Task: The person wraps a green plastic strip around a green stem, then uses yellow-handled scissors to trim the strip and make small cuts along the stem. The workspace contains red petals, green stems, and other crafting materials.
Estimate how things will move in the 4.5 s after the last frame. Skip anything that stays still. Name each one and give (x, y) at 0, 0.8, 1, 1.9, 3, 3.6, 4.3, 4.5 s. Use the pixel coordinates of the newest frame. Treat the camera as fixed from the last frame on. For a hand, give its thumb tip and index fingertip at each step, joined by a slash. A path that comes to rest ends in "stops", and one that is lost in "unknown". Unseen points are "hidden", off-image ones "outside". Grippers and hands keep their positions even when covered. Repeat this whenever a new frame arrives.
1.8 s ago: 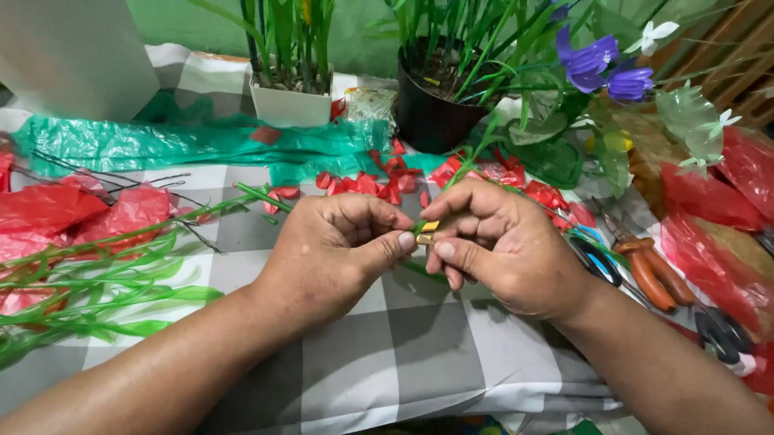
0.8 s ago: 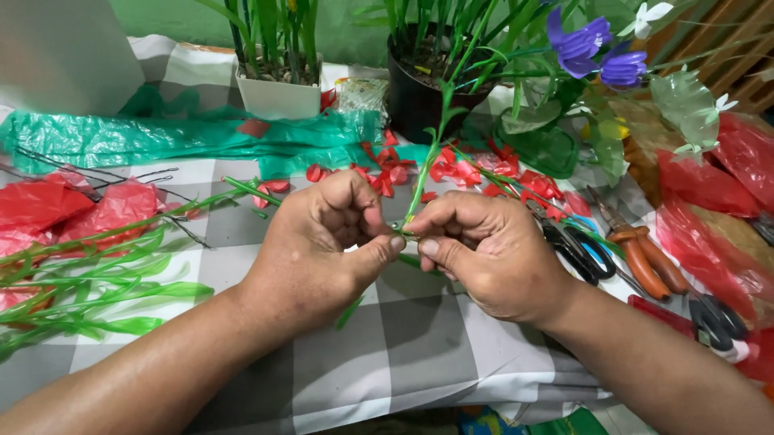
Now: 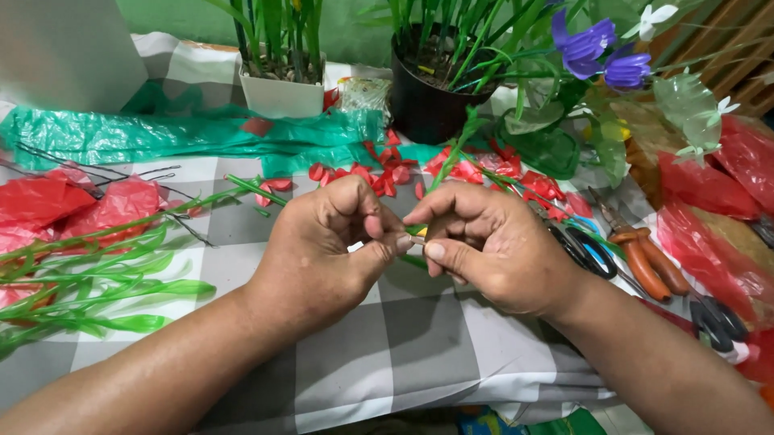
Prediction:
green plastic stem with leaves: (445, 169) (481, 185) (473, 186) (436, 177) (423, 176) (453, 177) (469, 167) (437, 162)
small lighter with metal tip: (421, 242) hidden hidden hidden hidden hidden (476, 246) (475, 247)
left hand: (406, 240)/(370, 240) (409, 243)/(372, 238) (408, 242)/(370, 242) (405, 245)/(366, 253) (408, 241)/(369, 250) (402, 241)/(356, 253) (406, 239)/(363, 260) (413, 258)/(408, 220)
right hand: (427, 245)/(411, 226) (426, 245)/(415, 236) (426, 241)/(414, 238) (434, 236)/(422, 229) (425, 243)/(411, 233) (484, 191)/(489, 192) (425, 238)/(431, 232) (440, 231)/(439, 223)

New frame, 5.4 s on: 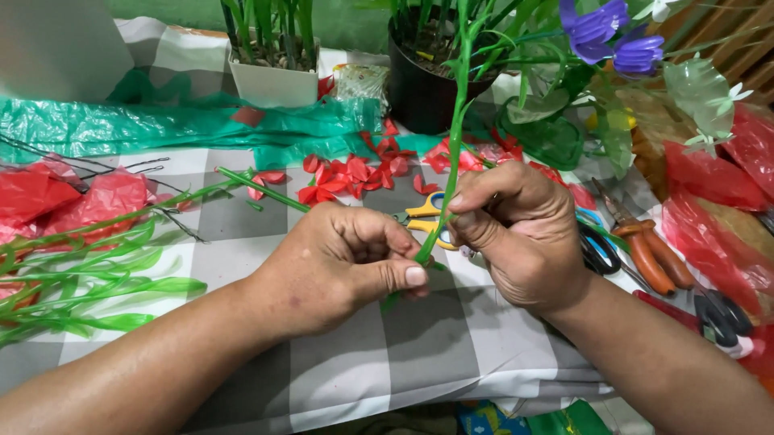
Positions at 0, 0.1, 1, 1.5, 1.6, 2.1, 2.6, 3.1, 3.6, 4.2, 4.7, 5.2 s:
green plastic stem with leaves: (455, 151) (468, 146) (466, 183) (513, 170) (512, 169) (458, 151) (384, 190) (429, 174) (458, 163) (454, 166) (452, 158) (450, 161)
small lighter with metal tip: (475, 251) (477, 250) (481, 237) (488, 233) (491, 233) (483, 236) (477, 238) (474, 242) hidden hidden hidden (425, 235)
left hand: (425, 276)/(415, 275) (419, 264)/(415, 257) (419, 250)/(399, 253) (414, 243)/(400, 223) (416, 246)/(409, 217) (416, 249)/(409, 246) (417, 248)/(405, 246) (420, 246)/(417, 259) (413, 247)/(420, 219) (414, 246)/(416, 230) (396, 219)/(401, 213) (396, 221)/(399, 215)
right hand: (456, 213)/(461, 210) (459, 211)/(469, 207) (422, 227)/(442, 222) (426, 223)/(448, 204) (426, 223)/(460, 210) (418, 230)/(434, 216) (417, 233)/(420, 225) (426, 233)/(432, 232) (422, 242)/(423, 243) (413, 242)/(418, 246) (448, 219)/(441, 220) (436, 232)/(426, 227)

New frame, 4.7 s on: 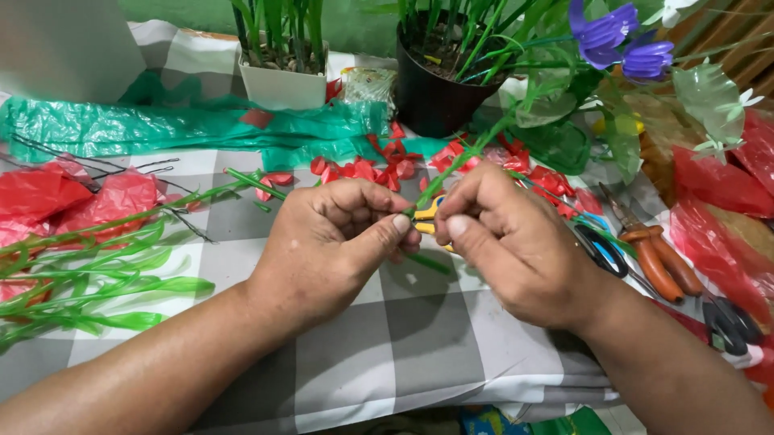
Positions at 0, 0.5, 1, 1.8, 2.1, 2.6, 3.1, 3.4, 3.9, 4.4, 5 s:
green plastic stem with leaves: (460, 161) (457, 164) (458, 161) (453, 169) (460, 170) (455, 172) (429, 199) (436, 213) (487, 182) (460, 158) (466, 173)
left hand: (403, 221)/(408, 215) (403, 223)/(406, 217) (401, 223)/(404, 217) (408, 231)/(407, 227) (411, 237)/(407, 242) (408, 236)/(404, 242) (404, 230)/(399, 234) (410, 241)/(406, 250) (411, 242)/(406, 254) (405, 220)/(402, 221) (410, 238)/(380, 220)
right hand: (455, 222)/(448, 223) (443, 235)/(433, 229) (448, 233)/(431, 235) (431, 243)/(428, 231) (428, 242)/(423, 227) (424, 246)/(419, 238) (455, 221)/(444, 196) (423, 246)/(418, 230) (430, 243)/(420, 242) (436, 234)/(427, 209) (425, 242)/(414, 239)

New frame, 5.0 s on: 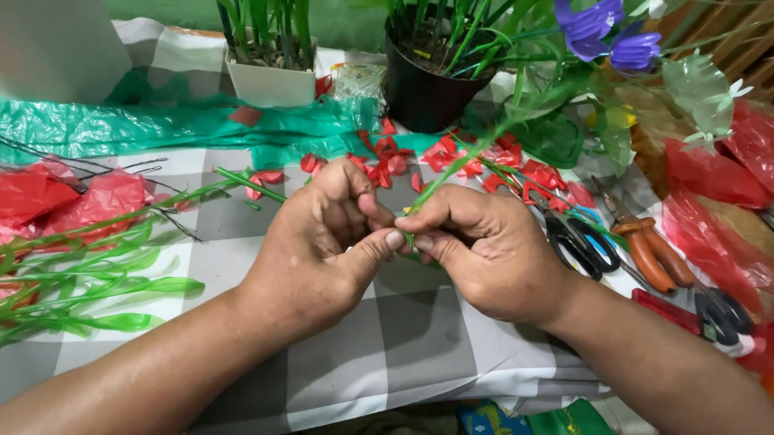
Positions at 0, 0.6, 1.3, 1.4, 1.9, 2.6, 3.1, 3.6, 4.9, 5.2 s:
green plastic stem with leaves: (455, 167) (426, 168) (440, 150) (447, 151) (433, 169) (451, 147) (458, 140) (436, 139) (456, 145) (482, 153)
small lighter with metal tip: hidden hidden hidden hidden hidden (476, 249) (466, 260) (469, 263) (468, 276) (462, 275)
left hand: (399, 232)/(369, 215) (400, 241)/(354, 248) (398, 236)/(350, 243) (402, 240)/(356, 246) (402, 249)/(352, 255) (412, 247)/(361, 248) (418, 278)/(428, 256) (424, 275)/(404, 274) (415, 263)/(400, 270) (417, 267)/(417, 267)
right hand: (416, 236)/(404, 233) (416, 239)/(409, 242) (426, 241)/(412, 201) (420, 245)/(407, 218) (437, 227)/(433, 228) (423, 251)/(431, 221) (452, 220)/(454, 217) (436, 221)/(442, 192) (436, 232)/(431, 240) (435, 240)/(418, 242)

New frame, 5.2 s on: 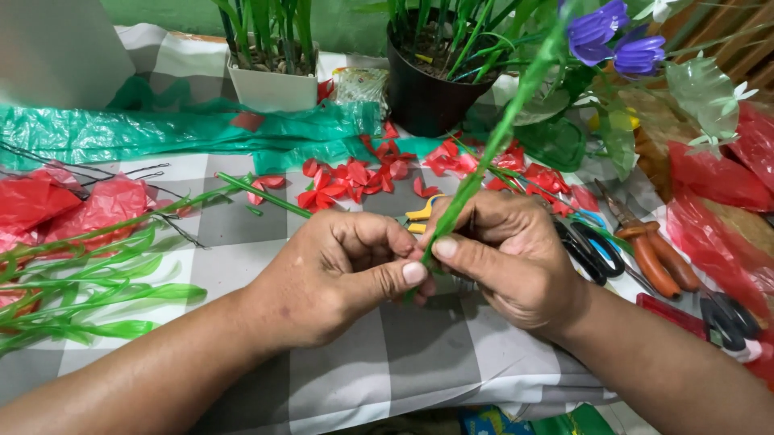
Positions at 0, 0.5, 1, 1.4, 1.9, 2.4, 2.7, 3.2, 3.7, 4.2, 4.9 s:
green plastic stem with leaves: (486, 160) (449, 146) (434, 146) (418, 146) (426, 149) (421, 152) (434, 150) (410, 149) (490, 150) (500, 146) (528, 170)
small lighter with metal tip: (467, 283) (471, 291) (474, 242) (476, 245) hidden hidden hidden hidden hidden hidden hidden
left hand: (421, 274)/(420, 274) (419, 266)/(408, 274) (409, 261)/(399, 270) (416, 259)/(395, 274) (424, 261)/(405, 272) (421, 270)/(400, 285) (423, 263)/(412, 255) (421, 254)/(409, 271) (424, 265)/(415, 284) (413, 250)/(410, 248) (410, 249)/(399, 266)
right hand: (439, 247)/(422, 249) (428, 246)/(426, 249) (418, 252)/(434, 243) (422, 250)/(428, 244) (425, 254)/(435, 254) (421, 265)/(417, 266) (430, 241)/(435, 241) (420, 253)/(410, 239) (423, 254)/(417, 246) (424, 245)/(425, 241) (417, 250)/(421, 241)

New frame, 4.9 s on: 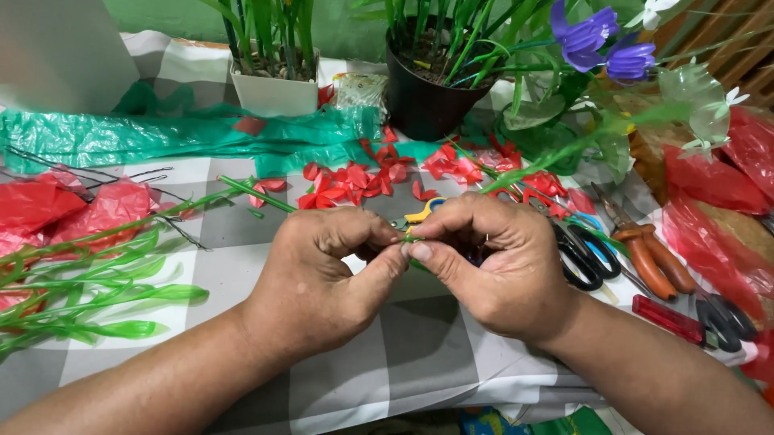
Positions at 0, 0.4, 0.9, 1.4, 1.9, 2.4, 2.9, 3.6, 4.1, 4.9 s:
green plastic stem with leaves: (522, 172) (531, 157) (508, 171) (419, 167) (389, 109) (429, 129) (445, 141) (462, 145) (450, 136) (466, 152)
small lighter with metal tip: hidden (480, 242) (453, 247) (432, 250) (414, 227) (414, 232) (413, 229) (427, 229) (429, 221) (422, 229)
left hand: (408, 248)/(397, 266) (413, 244)/(414, 246) (392, 218)/(384, 222) (358, 179)/(347, 179) (363, 184)/(355, 182) (388, 221)/(385, 213) (392, 223)/(388, 227) (390, 223)/(384, 231) (388, 222)/(384, 227) (395, 227)/(391, 231)
right hand: (414, 250)/(419, 241) (427, 245)/(432, 245) (434, 268)/(413, 208) (419, 261)/(417, 261) (425, 233)/(388, 209) (420, 237)/(395, 191) (418, 242)/(395, 217) (423, 238)/(396, 223) (428, 233)/(408, 208) (426, 237)/(403, 220)

